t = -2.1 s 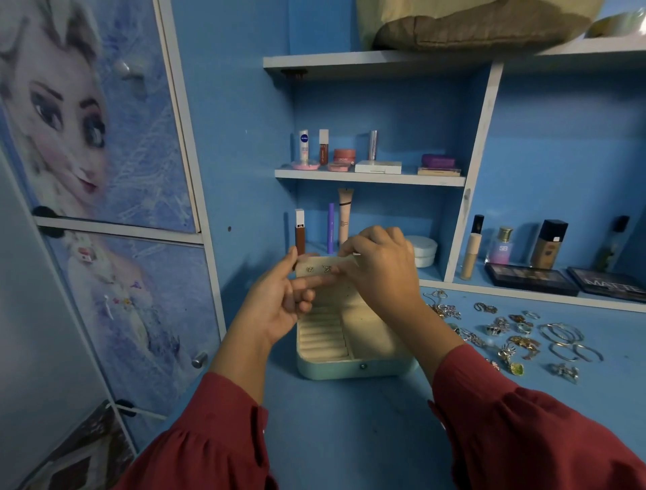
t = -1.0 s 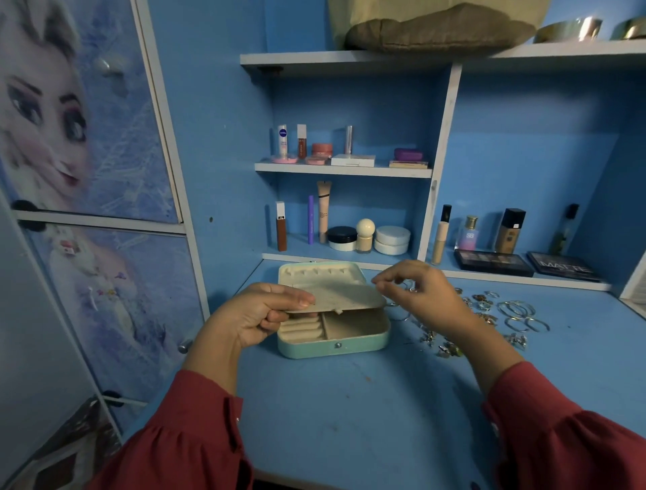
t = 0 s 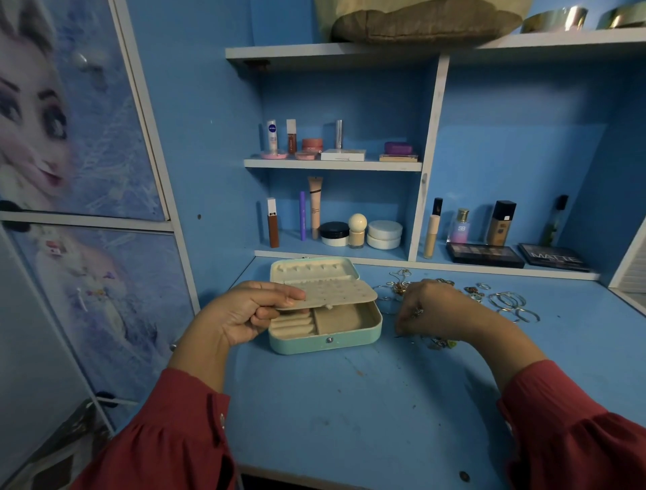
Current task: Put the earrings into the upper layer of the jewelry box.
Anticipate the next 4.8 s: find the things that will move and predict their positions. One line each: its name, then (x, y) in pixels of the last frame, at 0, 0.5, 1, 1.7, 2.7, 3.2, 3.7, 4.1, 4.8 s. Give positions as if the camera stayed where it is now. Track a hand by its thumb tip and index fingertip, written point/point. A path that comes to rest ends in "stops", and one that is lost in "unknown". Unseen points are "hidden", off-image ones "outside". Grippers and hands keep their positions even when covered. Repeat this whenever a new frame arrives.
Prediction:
left hand: (292, 307)/(303, 301) (292, 307)/(304, 301) (290, 307)/(297, 296) (292, 306)/(285, 292) (291, 308)/(295, 296) stops
right hand: (394, 328)/(392, 327) (350, 277)/(354, 273) (309, 291)/(308, 279) (304, 299)/(308, 288) (307, 297)/(308, 299) stops

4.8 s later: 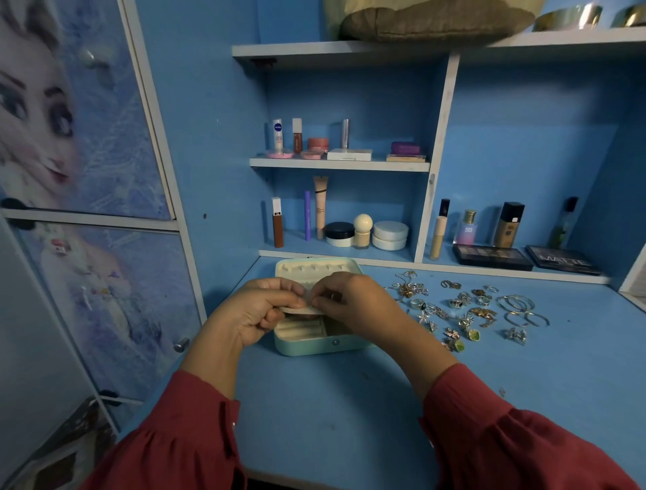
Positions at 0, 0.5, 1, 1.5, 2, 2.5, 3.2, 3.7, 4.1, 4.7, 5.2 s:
cream perforated earring panel: (327, 301) (326, 274) (320, 256) (319, 254) (320, 256) (319, 255) (319, 254) (319, 253) (320, 255) (321, 255) (324, 259)
silver flower earring: (423, 316) (423, 316) (423, 316) (419, 312) (332, 268) (302, 256) (302, 255) (303, 255) (303, 252) (304, 254) (306, 260)
left hand: (301, 307)/(301, 295) (281, 248)/(295, 262) (274, 261)/(281, 261) (275, 263)/(281, 261) (276, 261)/(277, 258) (275, 260)/(279, 257) (277, 260)/(279, 257) (276, 261)/(279, 257) (276, 262)/(280, 258) (278, 255)/(285, 256) (279, 264)/(290, 261)
right hand: (314, 299)/(309, 299) (401, 267)/(397, 269) (418, 304)/(416, 306) (424, 304)/(420, 311) (341, 270)/(334, 267) (309, 255)/(306, 254) (311, 251)/(305, 252) (311, 249)/(306, 249) (311, 249)/(309, 250) (310, 251)/(324, 227) (316, 255)/(332, 240)

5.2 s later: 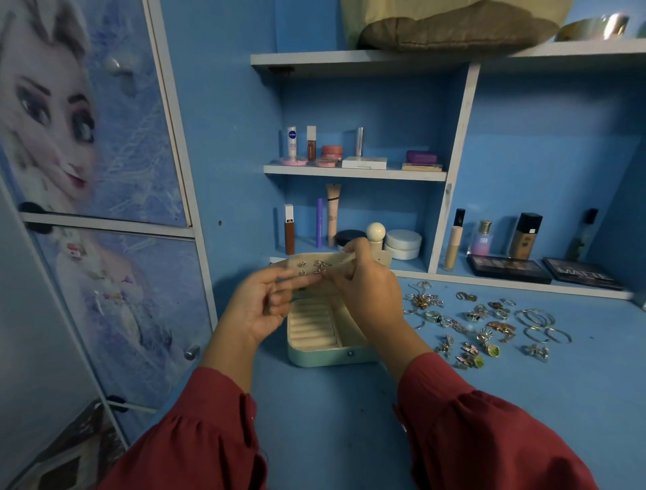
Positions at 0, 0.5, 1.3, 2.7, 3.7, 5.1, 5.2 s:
cream perforated earring panel: (339, 269) (340, 292) (344, 303) (344, 303) (342, 304) stops
left hand: (293, 272)/(304, 270) (301, 280)/(312, 282) (309, 308)/(318, 303) (309, 308)/(320, 303) (310, 310)/(318, 303) (308, 310)/(310, 298) (308, 310)/(311, 299)
right hand: (331, 264)/(347, 250) (360, 292)/(351, 287) (441, 346)/(438, 349) (440, 369)/(440, 365) (339, 292)/(339, 286) (323, 301)/(320, 293) (322, 302)/(320, 294)

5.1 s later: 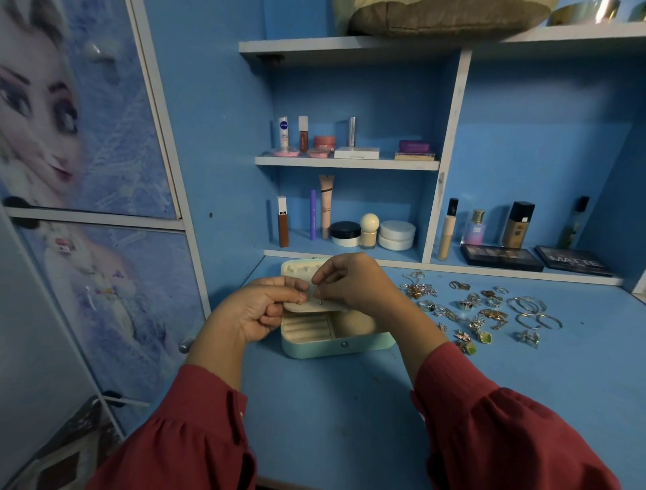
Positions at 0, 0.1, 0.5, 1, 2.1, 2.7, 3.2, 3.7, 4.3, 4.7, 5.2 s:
cream perforated earring panel: (334, 298) (334, 298) (335, 297) (335, 298) (334, 301) (335, 301) (335, 296) (334, 294) (334, 292) (333, 270) (328, 255)
left hand: (301, 301)/(304, 290) (302, 301)/(305, 290) (303, 301)/(305, 290) (302, 302)/(304, 290) (304, 303)/(303, 291) (303, 303)/(306, 293) (303, 291)/(311, 291) (303, 290)/(312, 290) (303, 287)/(312, 287) (285, 248)/(301, 264) (278, 256)/(290, 266)
right hand: (316, 292)/(313, 284) (316, 293)/(313, 285) (317, 291)/(314, 284) (321, 284)/(319, 289) (322, 292)/(320, 295) (322, 290)/(319, 295) (322, 310)/(316, 292) (325, 305)/(318, 288) (325, 305)/(318, 288) (387, 291)/(380, 256) (429, 310)/(425, 310)

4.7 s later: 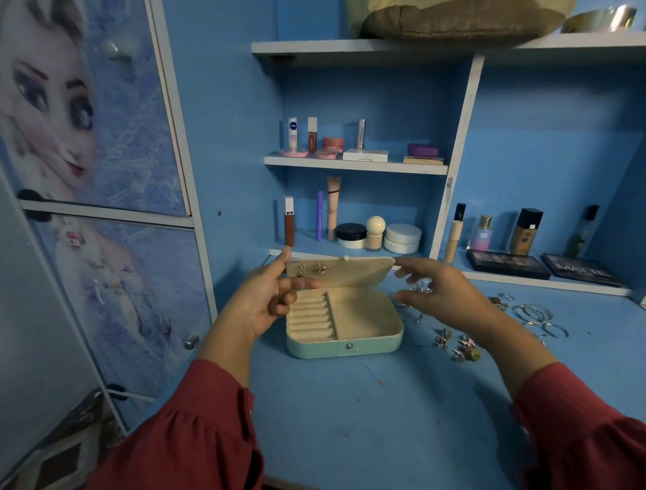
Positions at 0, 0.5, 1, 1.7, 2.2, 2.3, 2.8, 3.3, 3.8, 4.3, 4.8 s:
cream perforated earring panel: (339, 272) (334, 256) stops
tiny stud earring: hidden hidden hidden (436, 343) (436, 340) (436, 334) (356, 278) (321, 265) (317, 267) (316, 267) hidden
left hand: (292, 249)/(307, 265) (284, 256)/(296, 266) (289, 270)/(294, 268) (291, 272)/(295, 268) (291, 272)/(295, 269) (291, 272)/(297, 269) (291, 270)/(294, 266) (291, 268)/(296, 267) (292, 267)/(296, 268) (292, 269)/(297, 269) (299, 270)/(306, 269)
right hand: (393, 294)/(387, 259) (434, 315)/(430, 315) (446, 329)/(441, 325) (439, 337)/(436, 335) (441, 336)/(438, 335) (439, 329)/(438, 330) (363, 278)/(358, 278) (328, 265)/(323, 263) (322, 266)/(320, 260) (322, 265)/(320, 266) (321, 272)/(346, 224)

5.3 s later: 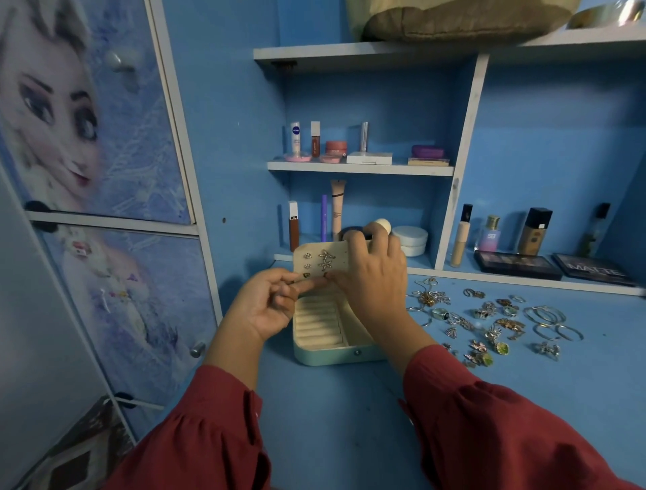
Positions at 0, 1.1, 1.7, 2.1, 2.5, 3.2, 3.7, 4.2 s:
cream perforated earring panel: (341, 266) (348, 300) (348, 299) (348, 300) stops
left hand: (299, 281)/(312, 273) (307, 300)/(306, 286) stops
right hand: (332, 281)/(351, 244) (429, 301)/(418, 299) (449, 357)/(458, 351) (442, 329)/(454, 333) (371, 278)/(370, 290) (334, 281)/(327, 289) (333, 285)/(326, 292) (332, 286)/(330, 291)

